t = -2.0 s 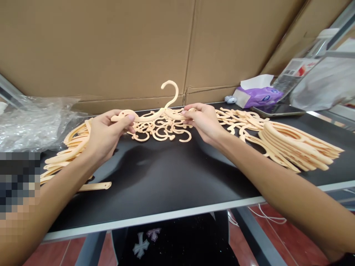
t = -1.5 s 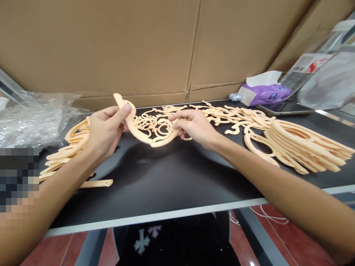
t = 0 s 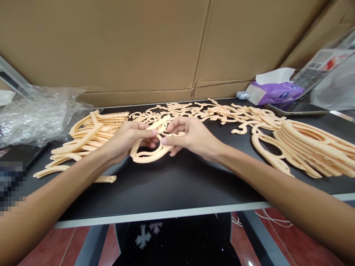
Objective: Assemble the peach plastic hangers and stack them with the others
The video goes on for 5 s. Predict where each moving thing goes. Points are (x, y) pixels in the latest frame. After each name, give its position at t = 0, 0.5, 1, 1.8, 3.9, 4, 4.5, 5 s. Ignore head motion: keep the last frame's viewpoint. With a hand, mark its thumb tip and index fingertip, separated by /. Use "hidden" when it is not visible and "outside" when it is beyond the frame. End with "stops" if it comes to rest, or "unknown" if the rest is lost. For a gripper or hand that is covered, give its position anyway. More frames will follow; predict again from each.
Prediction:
peach folding hanger: (153, 145) (156, 161) (157, 163) (160, 165) (268, 150) (268, 150) (272, 157) (272, 157)
peach hanger arm: (104, 180) (104, 180) (104, 180) (104, 180) (104, 180) (104, 180) (104, 180) (94, 182)
left hand: (165, 133)/(157, 140) (166, 145)/(160, 145) (159, 139)/(159, 145) (166, 150)/(164, 153) (168, 148)/(165, 153) (168, 148)/(165, 152) (160, 131)/(158, 138) (145, 116)/(148, 124)
right hand: (157, 147)/(168, 133) (164, 142)/(180, 142) (170, 176)/(157, 148) (171, 174)/(165, 154) (291, 161)/(312, 181) (288, 162)/(310, 180) (252, 156)/(259, 156) (118, 198)/(127, 191)

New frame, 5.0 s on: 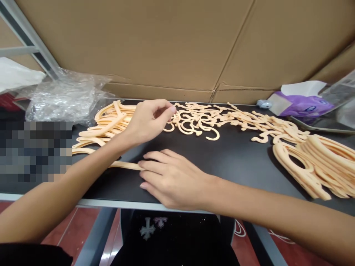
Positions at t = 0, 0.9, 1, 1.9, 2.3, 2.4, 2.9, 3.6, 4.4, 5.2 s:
peach hanger arm: (126, 166) (176, 144) (178, 143) (179, 146) (176, 145) (176, 145) (192, 132) (203, 123) (196, 123) (218, 118)
peach hanger hook: hidden hidden hidden (180, 118) (178, 121) (174, 119) (172, 108) (180, 116) (184, 114) (182, 125)
left hand: (174, 109)/(173, 118) (169, 118)/(168, 121) (167, 105)/(166, 107) (183, 108)/(177, 111) (183, 108)/(177, 111) (180, 105)/(175, 108) (176, 114)/(171, 105) (191, 127)/(182, 123) (188, 115)/(180, 120) (190, 118)/(185, 123)
right hand: (142, 185)/(146, 179) (186, 141)/(185, 146) (187, 139)/(186, 144) (191, 132)/(186, 134) (178, 146)/(179, 146) (180, 144)/(181, 147) (192, 126)/(192, 130) (200, 110)/(208, 119) (203, 102)/(197, 117) (191, 127)/(195, 127)

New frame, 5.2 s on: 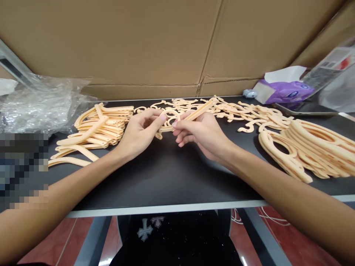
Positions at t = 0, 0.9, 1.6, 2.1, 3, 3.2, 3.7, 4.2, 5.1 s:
peach hanger arm: (194, 115) (182, 123) (190, 116) (184, 120) (183, 125) (183, 125) (181, 125) (182, 122) (176, 110)
peach hanger hook: (164, 124) (160, 111) (152, 123) (156, 128) (158, 131) (159, 130) (161, 131) (161, 132) (139, 122)
left hand: (170, 117)/(167, 122) (170, 121)/(167, 122) (167, 135)/(165, 136) (166, 139)/(165, 140) (166, 141)/(166, 142) (166, 141)/(167, 143) (165, 141)/(167, 144) (165, 140)/(166, 144) (171, 129)/(174, 124)
right hand: (172, 125)/(177, 125) (169, 132)/(170, 133) (177, 124)/(178, 125) (175, 126)/(174, 129) (175, 131)/(174, 135) (174, 132)/(174, 137) (175, 131)/(174, 136) (176, 131)/(175, 135) (177, 109)/(178, 117)

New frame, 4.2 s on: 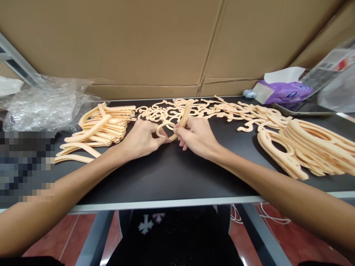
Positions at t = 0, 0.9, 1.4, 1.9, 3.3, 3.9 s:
peach hanger arm: (183, 121) (177, 109) hidden hidden (174, 122) hidden
peach hanger hook: (163, 130) (142, 120) (154, 114) (173, 128) (149, 85) (156, 100)
left hand: (167, 138)/(168, 142) (173, 127)/(176, 122) (167, 128)/(162, 133) (164, 141)/(167, 145) (145, 105)/(148, 104) (151, 118)/(153, 119)
right hand: (177, 130)/(176, 134) (179, 108)/(179, 116) (186, 123)/(183, 127) (198, 116)/(194, 121) (177, 125)/(175, 125) (175, 127)/(171, 125)

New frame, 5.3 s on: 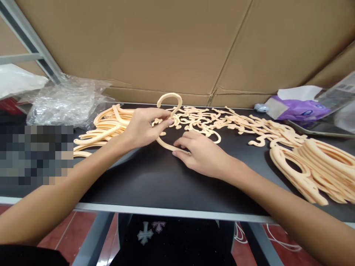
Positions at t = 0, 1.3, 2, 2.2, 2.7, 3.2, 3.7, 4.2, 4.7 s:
peach hanger arm: (171, 147) (209, 113) (225, 115) (233, 111) (235, 112) (230, 115) (230, 120) (219, 123) (211, 122)
peach hanger hook: (170, 100) (177, 102) (177, 121) (175, 124) (184, 139) (187, 142) (187, 138) (175, 131) (164, 112)
left hand: (171, 120)/(172, 119) (177, 126)/(178, 128) (181, 133)/(183, 132) (178, 132)/(178, 131) (175, 133)/(183, 132) (174, 136)/(184, 135) (175, 140)/(181, 139) (173, 136)/(178, 135) (177, 127)/(174, 131)
right hand: (175, 152)/(174, 150) (199, 112)/(202, 108) (193, 123)/(196, 124) (196, 122)/(199, 120) (197, 127)/(195, 119) (199, 129)/(192, 122) (197, 132)/(193, 127) (195, 131)/(195, 126) (194, 121)/(194, 119)

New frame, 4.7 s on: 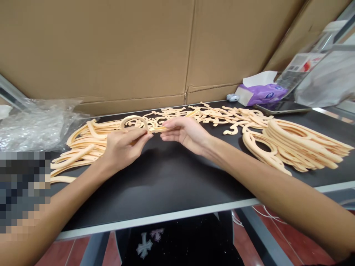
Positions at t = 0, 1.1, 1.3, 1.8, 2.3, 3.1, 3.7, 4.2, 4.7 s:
peach hanger arm: (169, 126) (161, 137) (163, 138) (169, 139) (169, 139) (171, 144) (170, 151) (165, 148) (169, 150)
peach hanger hook: (135, 122) (148, 131) (147, 128) (147, 126) (147, 126) (144, 126) (142, 127) hidden hidden
peach hanger arm: hidden hidden hidden (136, 149) (136, 149) (111, 159) (111, 161) (103, 158) (108, 158)
small peach hanger clip: hidden hidden hidden hidden hidden hidden (196, 96) (178, 141) (186, 144)
left hand: (150, 134)/(148, 138) (148, 143)/(153, 139) (156, 149)/(162, 142) (180, 189)/(183, 158) (180, 189)/(183, 160) (164, 151)/(162, 147) (162, 151)/(168, 151) (153, 149)/(162, 150) (156, 150)/(165, 150)
right hand: (165, 125)/(164, 124) (167, 140)/(182, 146) (170, 135)/(176, 137) (183, 144)/(184, 150) (195, 174)/(189, 163) (211, 122)/(213, 123) (198, 99)/(197, 102) (179, 143)/(184, 149) (187, 145)/(187, 149)

